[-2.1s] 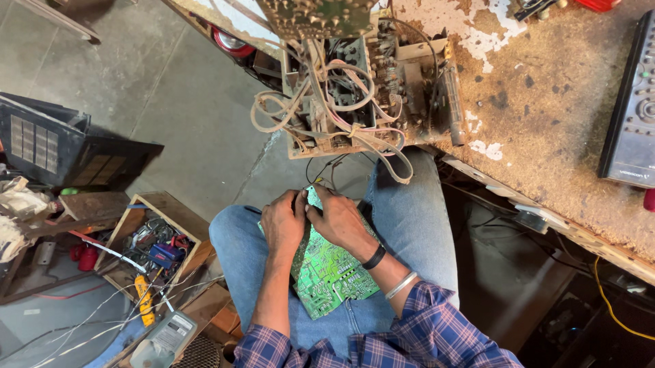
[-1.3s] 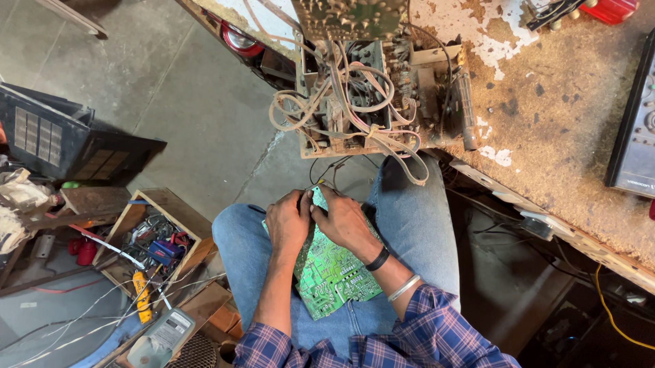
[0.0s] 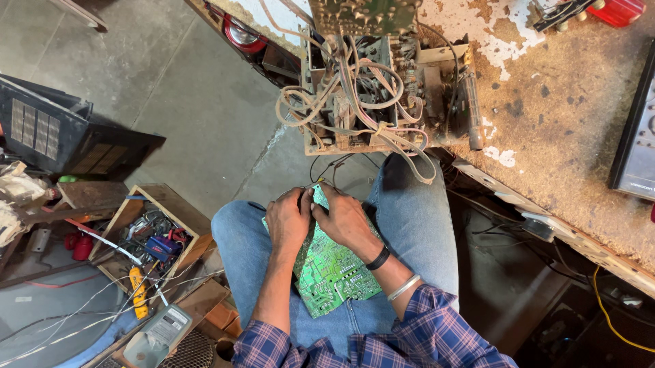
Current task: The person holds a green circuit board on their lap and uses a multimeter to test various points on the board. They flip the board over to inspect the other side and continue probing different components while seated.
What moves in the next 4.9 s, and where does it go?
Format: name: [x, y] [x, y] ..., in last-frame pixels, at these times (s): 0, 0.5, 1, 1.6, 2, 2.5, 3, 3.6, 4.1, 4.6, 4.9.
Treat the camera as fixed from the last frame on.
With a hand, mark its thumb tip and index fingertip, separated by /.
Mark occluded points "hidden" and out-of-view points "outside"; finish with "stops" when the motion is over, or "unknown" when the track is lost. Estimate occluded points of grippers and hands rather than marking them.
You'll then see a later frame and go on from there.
green circuit board: [326, 258] [327, 257] [327, 257] [326, 257] [326, 256] [326, 256] [326, 257] [326, 257] [325, 258] [302, 238] [289, 215]
left hand: [311, 187]/[306, 194] [311, 187]/[306, 193] [311, 186]/[306, 192] [311, 185]/[307, 191] [311, 185]/[307, 192] [312, 185]/[307, 191] [311, 185]/[306, 192] [311, 186]/[307, 191] [313, 185]/[308, 191] [291, 193]/[288, 200] [280, 203]/[277, 204]
right hand: [312, 207]/[318, 184] [313, 206]/[317, 185] [312, 205]/[317, 182] [311, 205]/[317, 178] [311, 204]/[317, 179] [311, 205]/[315, 180] [310, 205]/[317, 179] [310, 204]/[317, 179] [310, 203]/[315, 180] [282, 199]/[291, 168] [281, 181]/[293, 153]

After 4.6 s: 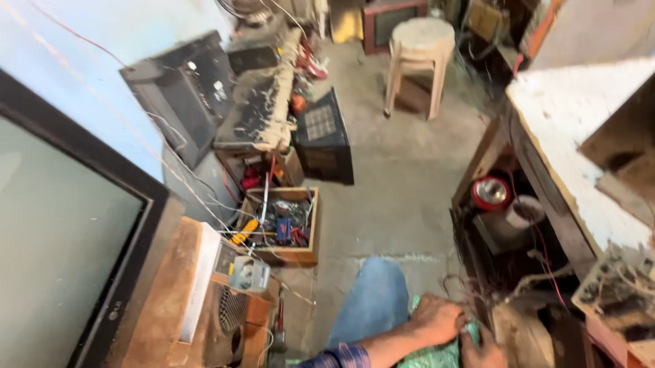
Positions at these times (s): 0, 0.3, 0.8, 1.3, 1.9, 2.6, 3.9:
green circuit board: [440, 353] [452, 327] [453, 326] [459, 326] [460, 333] [450, 339] outside
left hand: [483, 318]/[467, 318] [482, 316]/[466, 313] [482, 318]/[461, 314] [479, 312]/[472, 313] [476, 311]/[470, 310] [479, 313]/[471, 309] outside
right hand: [454, 312]/[474, 302] [466, 301]/[486, 295] [541, 276]/[563, 270] [559, 268]/[576, 264] [463, 289]/[466, 280] [463, 296]/[469, 283] outside

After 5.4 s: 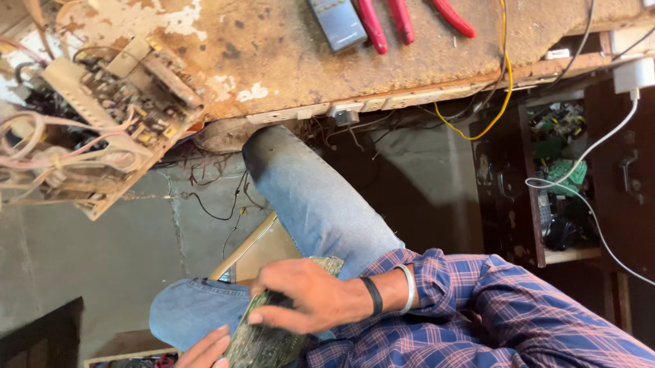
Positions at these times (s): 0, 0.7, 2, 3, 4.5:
green circuit board: [274, 327] [284, 328] [271, 292] stops
left hand: [226, 349]/[227, 329] [231, 301]/[224, 292] [201, 261]/[201, 260] stops
right hand: [255, 322]/[259, 299] [255, 298]/[254, 283] [229, 265]/[218, 236] [231, 268]/[216, 237] [233, 268]/[219, 236]

